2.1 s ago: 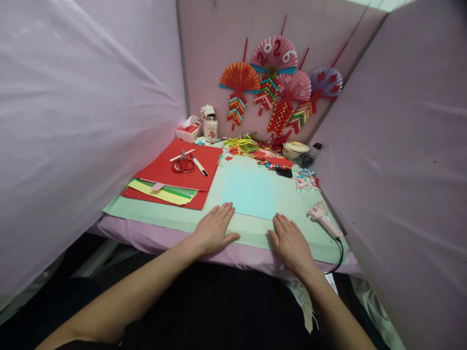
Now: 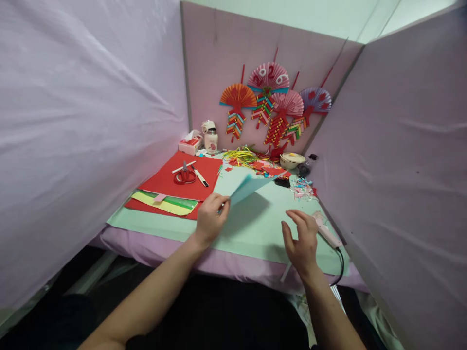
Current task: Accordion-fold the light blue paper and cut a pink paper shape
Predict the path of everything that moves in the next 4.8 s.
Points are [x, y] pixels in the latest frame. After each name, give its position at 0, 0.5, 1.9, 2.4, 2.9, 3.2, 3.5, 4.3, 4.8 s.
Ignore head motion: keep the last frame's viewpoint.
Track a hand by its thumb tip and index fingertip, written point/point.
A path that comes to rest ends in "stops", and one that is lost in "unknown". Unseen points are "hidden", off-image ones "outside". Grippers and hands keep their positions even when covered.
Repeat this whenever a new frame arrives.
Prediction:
light blue paper sheet: [243, 184] [252, 192] [251, 204] stops
left hand: [228, 201]/[231, 202] [247, 222]/[242, 226] [229, 222]/[227, 224] [225, 218]/[221, 220] [225, 218]/[219, 217] [225, 218]/[218, 217] [231, 220]/[229, 217] [232, 221]/[229, 222] [227, 221]/[223, 218]
right hand: [285, 225]/[285, 212] [255, 228]/[249, 225] [260, 230]/[260, 234] [269, 229]/[270, 234] [276, 229]/[279, 237] [274, 229]/[278, 236] [274, 229]/[278, 236] [254, 224]/[255, 229] [262, 227]/[266, 232]

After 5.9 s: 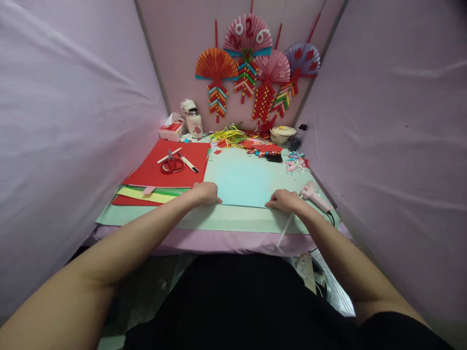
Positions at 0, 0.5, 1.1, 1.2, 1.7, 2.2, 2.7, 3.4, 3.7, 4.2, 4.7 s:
light blue paper sheet: [244, 184] [243, 184] [242, 183] [242, 183] [242, 183] [242, 184] [243, 185] [242, 180] [241, 181] [240, 188] [245, 199]
left hand: [221, 202]/[213, 201] [220, 199]/[218, 195] [230, 210]/[237, 205] [232, 211]/[237, 206] [233, 213]/[238, 208] [220, 212]/[227, 209] [220, 209]/[226, 211] [234, 203]/[235, 203] [238, 201]/[236, 202] [239, 196]/[235, 201] [240, 193]/[234, 197]
right hand: [266, 205]/[272, 208] [268, 202]/[269, 201] [260, 212]/[249, 205] [258, 213]/[249, 206] [252, 214]/[245, 208] [273, 218]/[266, 214] [273, 212]/[268, 214] [253, 203]/[251, 196] [246, 198]/[245, 201] [247, 196]/[249, 202] [256, 195]/[267, 201]

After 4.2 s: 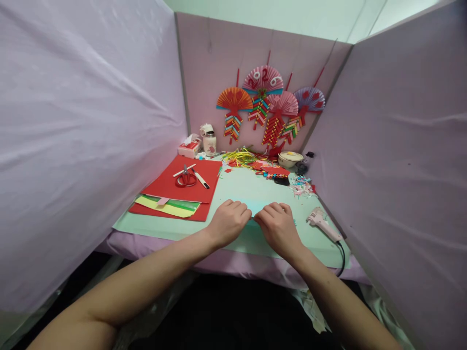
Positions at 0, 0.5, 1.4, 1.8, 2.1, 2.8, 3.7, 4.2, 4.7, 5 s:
light blue paper sheet: [250, 207] [256, 219] [260, 217] [257, 221] [255, 217] [251, 223] [252, 214] [249, 216] [253, 219] [254, 222]
left hand: [249, 215]/[244, 220] [253, 212]/[246, 216] [226, 200]/[232, 203] [219, 205]/[222, 208] [214, 208]/[219, 211] [209, 218]/[214, 221] [252, 228]/[253, 232] [230, 223]/[237, 225] [221, 223]/[225, 224] [217, 224]/[224, 225]
right hand: [256, 216]/[258, 222] [267, 216]/[276, 222] [294, 211]/[291, 214] [296, 217]/[292, 221] [296, 219]/[294, 223] [290, 228]/[289, 234] [263, 228]/[261, 233] [287, 228]/[286, 232] [293, 234]/[293, 239] [296, 235]/[299, 243]

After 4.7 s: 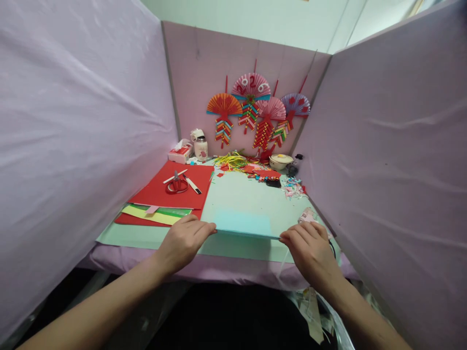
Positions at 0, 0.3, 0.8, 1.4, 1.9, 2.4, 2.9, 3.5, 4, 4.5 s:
light blue paper sheet: [244, 224] [245, 226] [247, 229] [247, 226] [268, 218] [261, 217] [248, 210] [244, 212] stops
left hand: [212, 229]/[216, 230] [207, 231]/[216, 231] [204, 232]/[214, 231] [205, 229]/[213, 229] [237, 244]/[242, 244] [239, 252]/[241, 241] [241, 257]/[249, 253] [235, 235]/[234, 236] [219, 231]/[220, 233] [239, 230]/[237, 233]
right hand: [284, 236]/[284, 241] [286, 237]/[290, 245] [288, 242]/[294, 251] [289, 237]/[294, 243] [258, 233]/[269, 254] [260, 228]/[266, 242] [252, 230]/[250, 234] [252, 236]/[248, 236] [260, 233]/[256, 235] [254, 234]/[252, 232]

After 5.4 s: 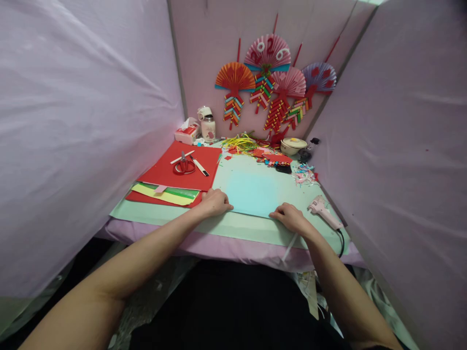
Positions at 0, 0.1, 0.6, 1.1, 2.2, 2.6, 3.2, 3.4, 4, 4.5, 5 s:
left hand: [232, 207]/[227, 208] [232, 207]/[226, 208] [233, 208]/[226, 205] [234, 208]/[226, 205] [233, 208]/[223, 203] [233, 208]/[222, 202] [232, 205]/[225, 199] [238, 210]/[243, 208] [240, 216]/[249, 212] [244, 219]/[246, 218] [243, 223]/[244, 224]
right hand: [271, 213]/[275, 220] [271, 214]/[276, 220] [272, 214]/[278, 219] [272, 215]/[278, 217] [271, 215]/[279, 218] [272, 215]/[279, 218] [273, 213]/[281, 215] [273, 217]/[266, 212] [270, 222]/[257, 214] [262, 222]/[257, 219] [261, 223]/[256, 221]

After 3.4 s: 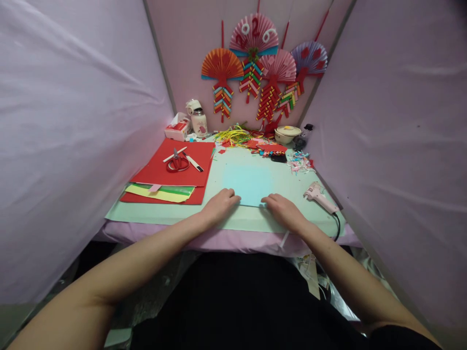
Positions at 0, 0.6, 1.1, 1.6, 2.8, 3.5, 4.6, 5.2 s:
left hand: [234, 203]/[239, 201] [236, 208]/[245, 204] [241, 211]/[242, 210] [240, 215]/[241, 216] [230, 211]/[228, 208] [238, 213]/[245, 201] [234, 214]/[229, 206] [238, 204]/[237, 205]
right hand: [268, 207]/[262, 203] [266, 212]/[253, 205] [258, 213]/[253, 210] [257, 214]/[253, 212] [278, 213]/[275, 210] [246, 224]/[244, 205] [271, 219]/[270, 208] [273, 206]/[272, 209]

